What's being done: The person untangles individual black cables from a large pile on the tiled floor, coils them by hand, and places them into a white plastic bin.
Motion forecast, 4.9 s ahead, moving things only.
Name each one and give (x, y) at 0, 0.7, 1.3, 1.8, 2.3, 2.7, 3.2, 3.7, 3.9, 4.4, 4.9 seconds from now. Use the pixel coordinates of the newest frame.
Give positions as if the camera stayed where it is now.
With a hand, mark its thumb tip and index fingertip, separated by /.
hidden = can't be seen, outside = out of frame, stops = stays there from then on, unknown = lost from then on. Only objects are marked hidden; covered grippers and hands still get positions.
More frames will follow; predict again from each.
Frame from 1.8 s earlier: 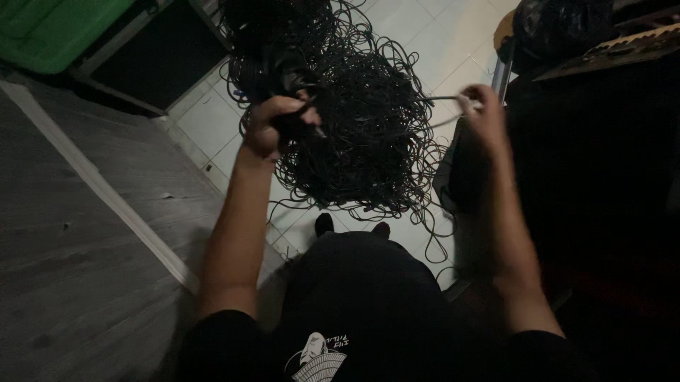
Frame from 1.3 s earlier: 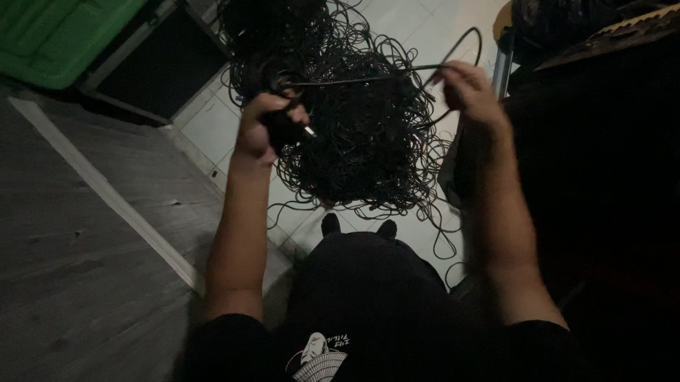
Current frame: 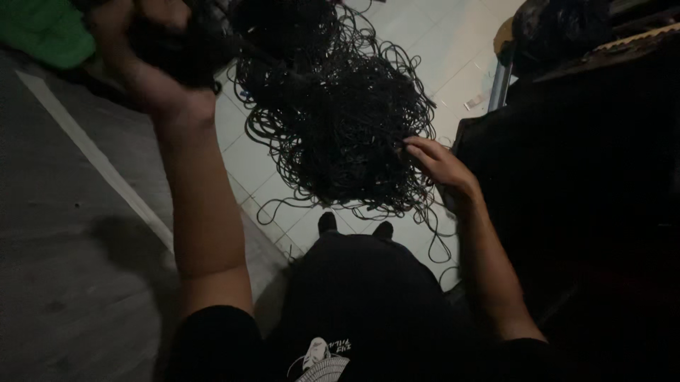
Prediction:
coiled black cable: (178, 40) (378, 184) (279, 51) (294, 71) (350, 118) (380, 174) (282, 65) (373, 139) (401, 187) (252, 38) (370, 131)
left hand: (124, 18)/outside (373, 216)/(379, 204) (306, 58)/(321, 64) (336, 83)/(326, 94) (367, 153)/(354, 146) (380, 201)/(385, 199) (324, 95)/(331, 86) (378, 183)/(369, 171) (385, 220)/(394, 214) (302, 72)/(285, 44) (372, 178)/(365, 163)
right hand: (411, 150)/(406, 143) (474, 58)/(467, 63) (383, 164)/(358, 167) (407, 158)/(409, 160) (470, 131)/(463, 134) (470, 106)/(462, 111) (366, 183)/(361, 179) (406, 126)/(421, 127) (409, 90)/(427, 112) (378, 172)/(383, 180) (422, 122)/(442, 127)

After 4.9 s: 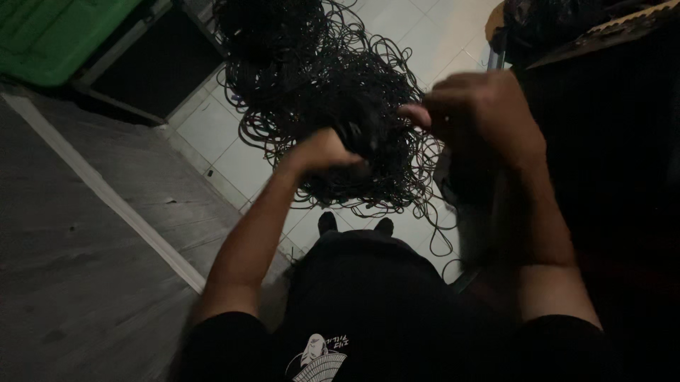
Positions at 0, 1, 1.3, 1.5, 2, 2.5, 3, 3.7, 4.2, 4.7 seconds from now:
coiled black cable: (358, 125) (300, 62) (393, 156) (361, 125) (168, 39) (324, 86) (354, 135) (341, 124) (350, 132) (348, 149)
left hand: (367, 172)/(360, 157) (347, 84)/(325, 105) (390, 202)/(386, 170) (371, 181)/(381, 164) (126, 32)/(160, 6) (340, 101)/(330, 116) (341, 132)/(368, 123) (347, 118)/(350, 137) (310, 122)/(340, 142) (311, 133)/(334, 153)
right hand: (407, 112)/(429, 114) (417, 145)/(411, 129) (440, 53)/(470, 65) (434, 48)/(438, 78) (395, 151)/(404, 164) (474, 64)/(485, 59) (387, 96)/(391, 112) (417, 121)/(402, 107) (368, 128)/(345, 119) (375, 158)/(355, 130)

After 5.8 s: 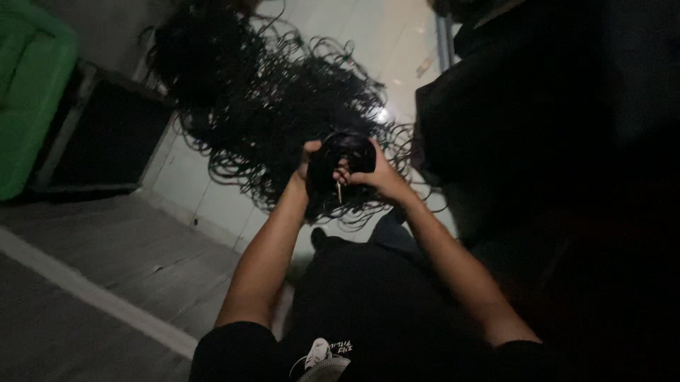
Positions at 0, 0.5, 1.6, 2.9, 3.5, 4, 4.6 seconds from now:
coiled black cable: (344, 164) (393, 141) outside outside outside outside outside
left hand: (312, 140)/(349, 156) (384, 143)/(378, 129) outside outside outside outside outside
right hand: (352, 180)/(362, 139) (399, 138)/(405, 123) outside outside outside outside outside

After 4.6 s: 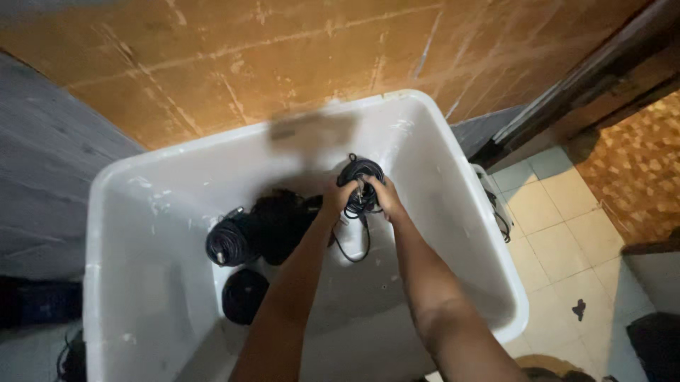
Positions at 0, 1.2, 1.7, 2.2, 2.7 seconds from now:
coiled black cable: (360, 185) (340, 235) stops
left hand: (357, 181)/(351, 181) (362, 213)/(357, 202) (348, 376)/(353, 339) outside outside
right hand: (366, 176)/(361, 175) (363, 200)/(367, 189) (353, 354)/(342, 314) outside outside

